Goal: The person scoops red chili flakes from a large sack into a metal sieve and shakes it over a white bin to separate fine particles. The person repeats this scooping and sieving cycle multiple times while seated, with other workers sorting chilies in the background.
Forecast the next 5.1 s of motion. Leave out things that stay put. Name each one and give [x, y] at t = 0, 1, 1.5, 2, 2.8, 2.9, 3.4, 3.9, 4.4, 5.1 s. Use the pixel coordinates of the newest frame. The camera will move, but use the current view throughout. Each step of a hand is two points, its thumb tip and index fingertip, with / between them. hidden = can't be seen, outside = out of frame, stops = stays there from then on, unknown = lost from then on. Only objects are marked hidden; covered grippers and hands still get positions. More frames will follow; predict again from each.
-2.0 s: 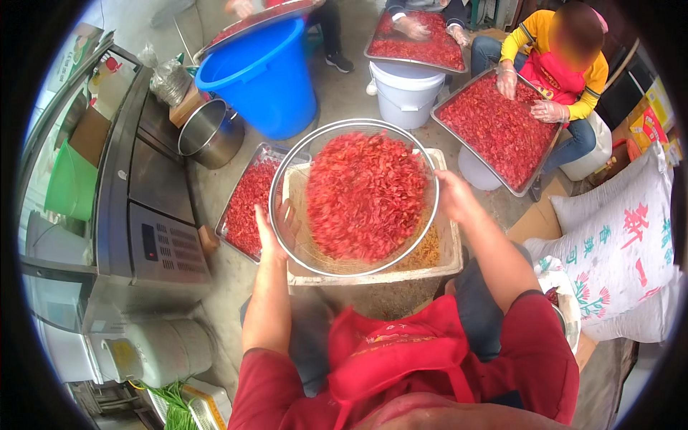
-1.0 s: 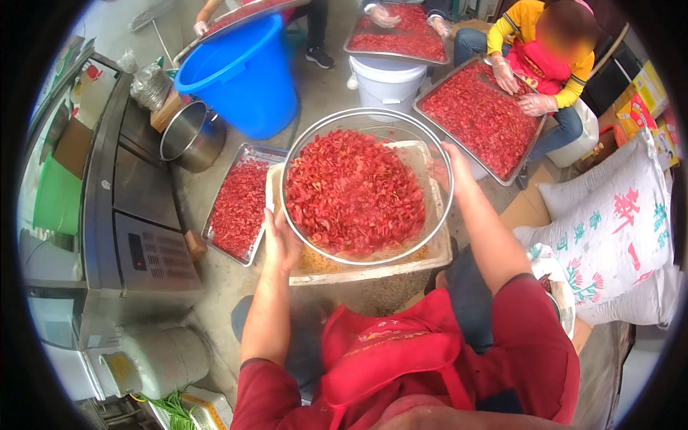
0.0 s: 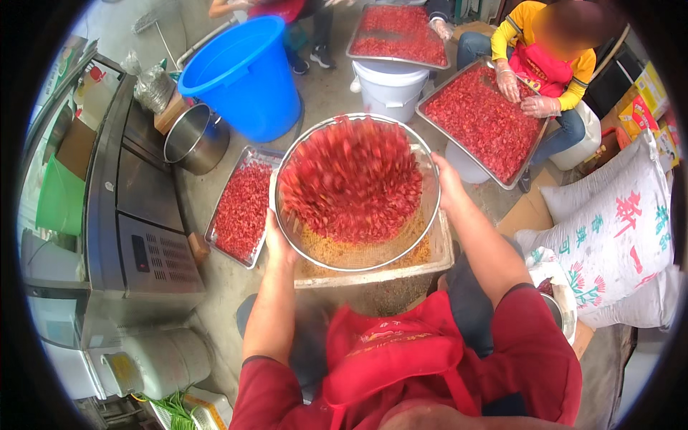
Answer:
round metal mesh sieve: [358, 192] [358, 197] [346, 196] [364, 193] [366, 189] [357, 192] [365, 192] [346, 201] [362, 195] [349, 202]
left hand: [268, 209]/[284, 199] [265, 212]/[284, 201] [253, 208]/[273, 199] [264, 212]/[287, 204] [268, 213]/[293, 198] [256, 210]/[281, 199] [265, 215]/[292, 203] [255, 208]/[277, 198] stops
right hand: [435, 154]/[423, 156] [437, 159]/[427, 165] [429, 164]/[418, 164] [435, 153]/[426, 156] [442, 150]/[430, 153] [436, 155]/[426, 159] [441, 146]/[430, 154] [430, 163]/[417, 166] [440, 154]/[429, 158] [421, 176]/[417, 169]

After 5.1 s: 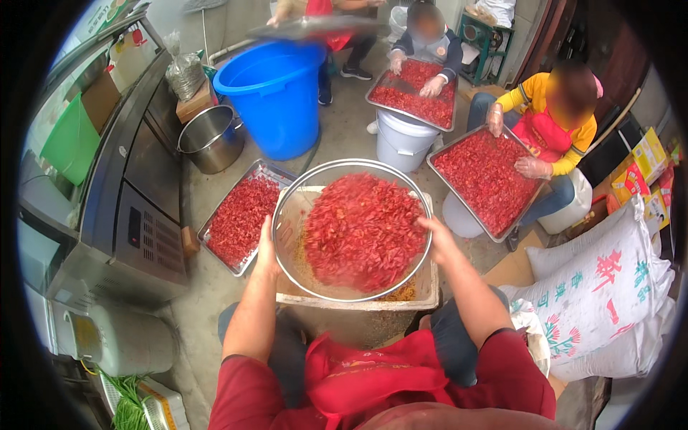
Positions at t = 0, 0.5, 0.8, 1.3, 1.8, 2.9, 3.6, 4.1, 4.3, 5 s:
round metal mesh sieve: [351, 230] [369, 180] [355, 57] [309, 42] [247, 33] [354, 249] [337, 267] [264, 179] [272, 187] hidden
left hand: [267, 216]/[283, 218] [253, 200]/[283, 185] [328, 242]/[318, 223] [353, 270]/[350, 242] [350, 270]/[348, 243] [315, 291]/[319, 289] [312, 307]/[316, 305] [204, 209]/[213, 207] [270, 215]/[284, 208] [498, 379]/[501, 364]
right hand: [420, 218]/[417, 212] [479, 151]/[471, 150] outside [288, 0]/outside [228, 31]/[216, 17] [429, 266]/[435, 254] [416, 305]/[418, 301] [585, 334]/[588, 328] outside outside

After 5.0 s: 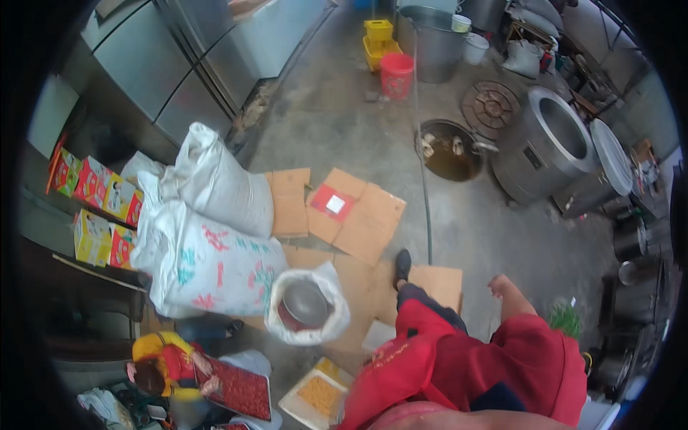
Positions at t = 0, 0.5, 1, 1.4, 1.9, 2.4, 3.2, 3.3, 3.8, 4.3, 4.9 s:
round metal mesh sieve: hidden hidden hidden [265, 109] hidden hidden hidden hidden [313, 1] outside outside
left hand: [326, 384]/[319, 378] [325, 303]/[318, 302] [306, 212]/[303, 216] [251, 106]/[248, 108] [288, 39]/[287, 39] [296, 18]/[295, 19] [292, 10]/[290, 12] [293, 10]/[291, 12] outside/[300, 1] outside outside
right hand: [489, 287]/[491, 291] [456, 216]/[459, 218] [404, 123]/[405, 122] [434, 115]/[436, 120] [318, 20]/[319, 19] [365, 39]/[366, 42] outside outside [368, 7]/[368, 8] outside outside

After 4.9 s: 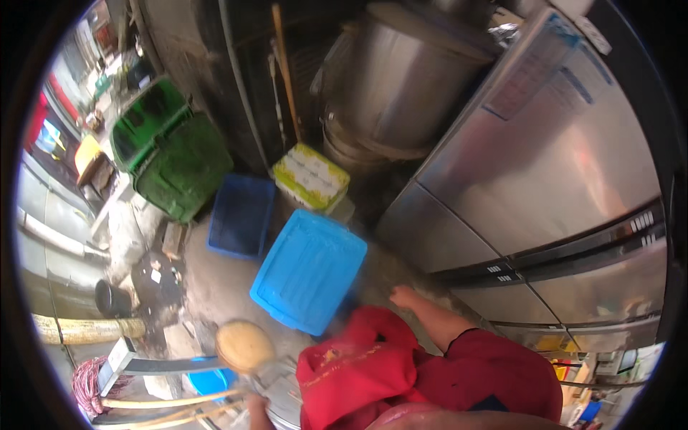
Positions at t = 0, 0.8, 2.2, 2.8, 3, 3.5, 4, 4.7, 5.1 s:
round metal mesh sieve: [277, 392] [339, 267] [401, 301] [432, 412] outside outside outside outside outside
blue perforated plastic basket: [241, 216] [241, 216] [234, 221] [392, 233] [428, 285] [471, 348] [499, 365] hidden hidden
left hand: [266, 399]/[254, 392] [233, 225]/[226, 213] [227, 242]/[221, 230] [379, 249]/[388, 233] [425, 277]/[436, 264] [495, 336]/[501, 331] [505, 366]/[505, 359] unknown
right hand: [391, 299]/[393, 295] [384, 263]/[387, 261] [423, 346]/[419, 346] outside outside outside outside outside outside

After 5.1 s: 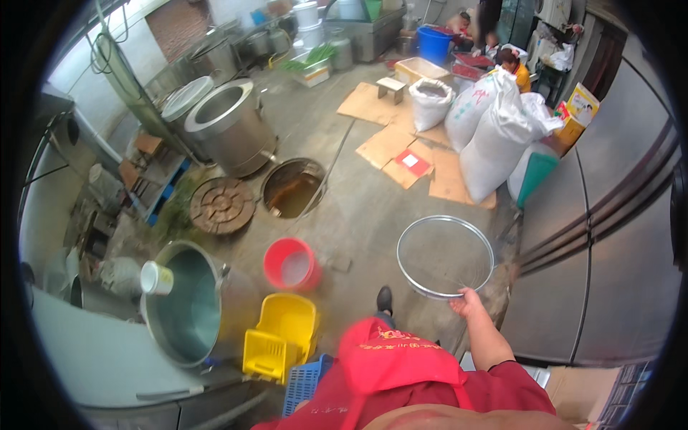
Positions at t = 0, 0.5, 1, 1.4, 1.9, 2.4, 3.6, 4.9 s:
round metal mesh sieve: [445, 257] [486, 209] [438, 131] [436, 96] [445, 75] [429, 55] [423, 59] [423, 61]
blue perforated plastic basket: hidden [303, 307] [336, 196] [329, 152] [315, 89] [337, 58] [380, 56] [385, 57]
right hand: [460, 290]/[455, 294] [490, 227]/[488, 231] [454, 144]/[450, 148] [447, 106]/[445, 108] [440, 85]/[439, 87] [427, 61]/[425, 63] [424, 60]/[423, 62] [416, 69]/[421, 68]

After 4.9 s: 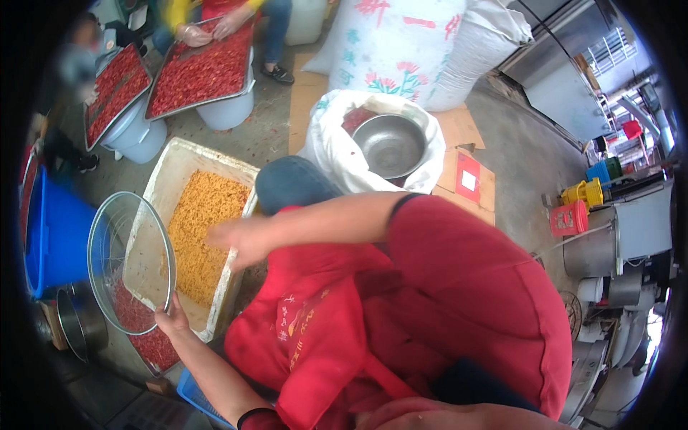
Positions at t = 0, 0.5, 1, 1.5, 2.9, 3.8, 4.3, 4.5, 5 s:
round metal mesh sieve: [131, 263] [147, 259] [161, 259] [154, 250] [150, 267] [152, 258] [164, 247] [167, 242] [170, 253]
stainless steel bowl: [388, 146] [374, 141] [382, 115] [378, 145] [370, 142] [373, 85] [175, 190] [162, 210] [136, 190]
left hand: [161, 305]/[164, 297] [169, 301]/[171, 296] [184, 305]/[189, 300] [185, 297]/[190, 290] [182, 302]/[185, 290] [192, 290]/[190, 281] [204, 280]/[194, 279] [207, 278]/[197, 273] [207, 280]/[200, 273]
right hand: [235, 253]/[214, 232] [385, 164]/[380, 171] [416, 130]/[423, 110] [392, 172]/[401, 170] [386, 171]/[380, 171] [408, 118]/[398, 118] [208, 179]/[209, 172] [189, 189]/[177, 156] [182, 166]/[155, 136]

